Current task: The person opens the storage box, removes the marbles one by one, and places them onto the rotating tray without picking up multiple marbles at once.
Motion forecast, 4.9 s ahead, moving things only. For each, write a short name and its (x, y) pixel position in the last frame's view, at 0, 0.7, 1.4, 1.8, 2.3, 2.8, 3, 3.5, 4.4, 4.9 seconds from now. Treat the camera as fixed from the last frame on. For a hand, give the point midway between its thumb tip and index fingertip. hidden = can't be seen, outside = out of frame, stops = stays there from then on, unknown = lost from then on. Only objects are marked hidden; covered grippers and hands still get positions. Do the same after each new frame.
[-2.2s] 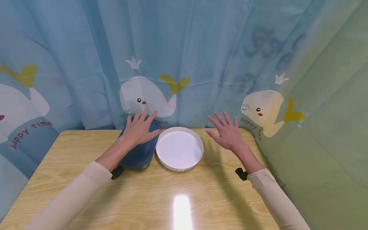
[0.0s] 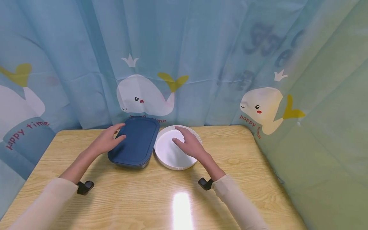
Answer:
dark blue storage box: (135, 147) (135, 147) (134, 147) (134, 147) (134, 146) (133, 146) (133, 146) (130, 148) (128, 152) (126, 154)
dark blue box lid: (134, 141) (134, 141) (134, 141) (134, 142) (134, 141) (133, 141) (132, 141) (130, 144) (128, 147) (126, 150)
left hand: (124, 131) (120, 133) (120, 133) (121, 133) (121, 133) (118, 135) (117, 135) (113, 138) (110, 143) (107, 145)
right hand: (174, 133) (160, 136) (152, 138) (152, 138) (151, 139) (150, 140) (149, 140) (147, 141) (147, 144) (145, 146)

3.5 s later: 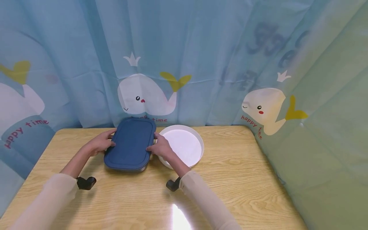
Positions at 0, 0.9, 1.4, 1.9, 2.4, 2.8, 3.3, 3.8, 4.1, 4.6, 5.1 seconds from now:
dark blue storage box: (132, 148) (130, 152) (128, 154) (125, 159) (124, 161) stops
dark blue box lid: (131, 144) (129, 147) (127, 150) (125, 155) (124, 157) (124, 159) stops
left hand: (114, 137) (111, 142) (108, 144) (105, 149) (104, 152) (103, 153) (105, 155) stops
right hand: (148, 141) (148, 144) (147, 146) (146, 149) (144, 152) stops

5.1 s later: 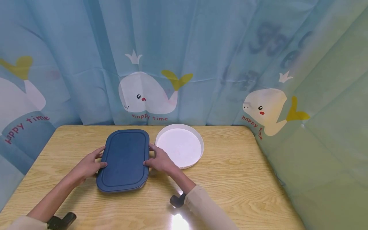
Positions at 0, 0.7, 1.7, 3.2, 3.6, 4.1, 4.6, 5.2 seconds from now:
left hand: (104, 155) (104, 155) (107, 153) (129, 189) (128, 189) (129, 190) (129, 189) (131, 181)
right hand: (144, 153) (144, 154) (142, 169) stops

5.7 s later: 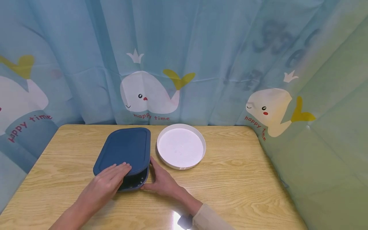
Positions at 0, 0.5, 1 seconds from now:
dark blue box lid: (124, 151) (118, 145) (110, 137)
left hand: (127, 174) (115, 159) (91, 151)

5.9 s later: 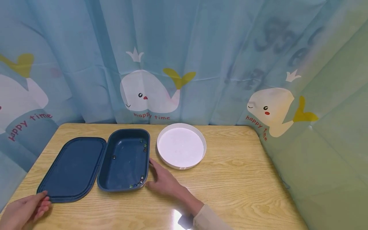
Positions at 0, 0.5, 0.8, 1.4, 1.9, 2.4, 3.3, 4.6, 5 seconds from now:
left hand: (45, 200) (61, 177) (75, 169) (100, 155) (121, 146) (130, 138) (139, 139) (141, 136) (141, 137)
right hand: (146, 171) (151, 169) (153, 166) (163, 165) (178, 163) (187, 161) (192, 161) stops

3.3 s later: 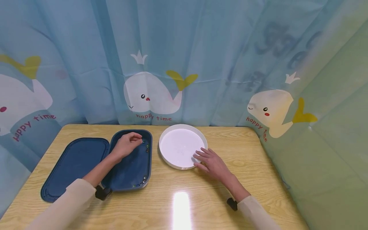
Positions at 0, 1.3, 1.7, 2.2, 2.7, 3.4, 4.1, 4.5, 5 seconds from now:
small glass marble: (144, 142) (144, 142) (144, 142) (145, 140) (145, 141) (146, 140) (160, 132) (174, 134) (184, 135)
left hand: (141, 140) (144, 137) (144, 138) (144, 140) (144, 140) (145, 140) (159, 133) (173, 134) (183, 135)

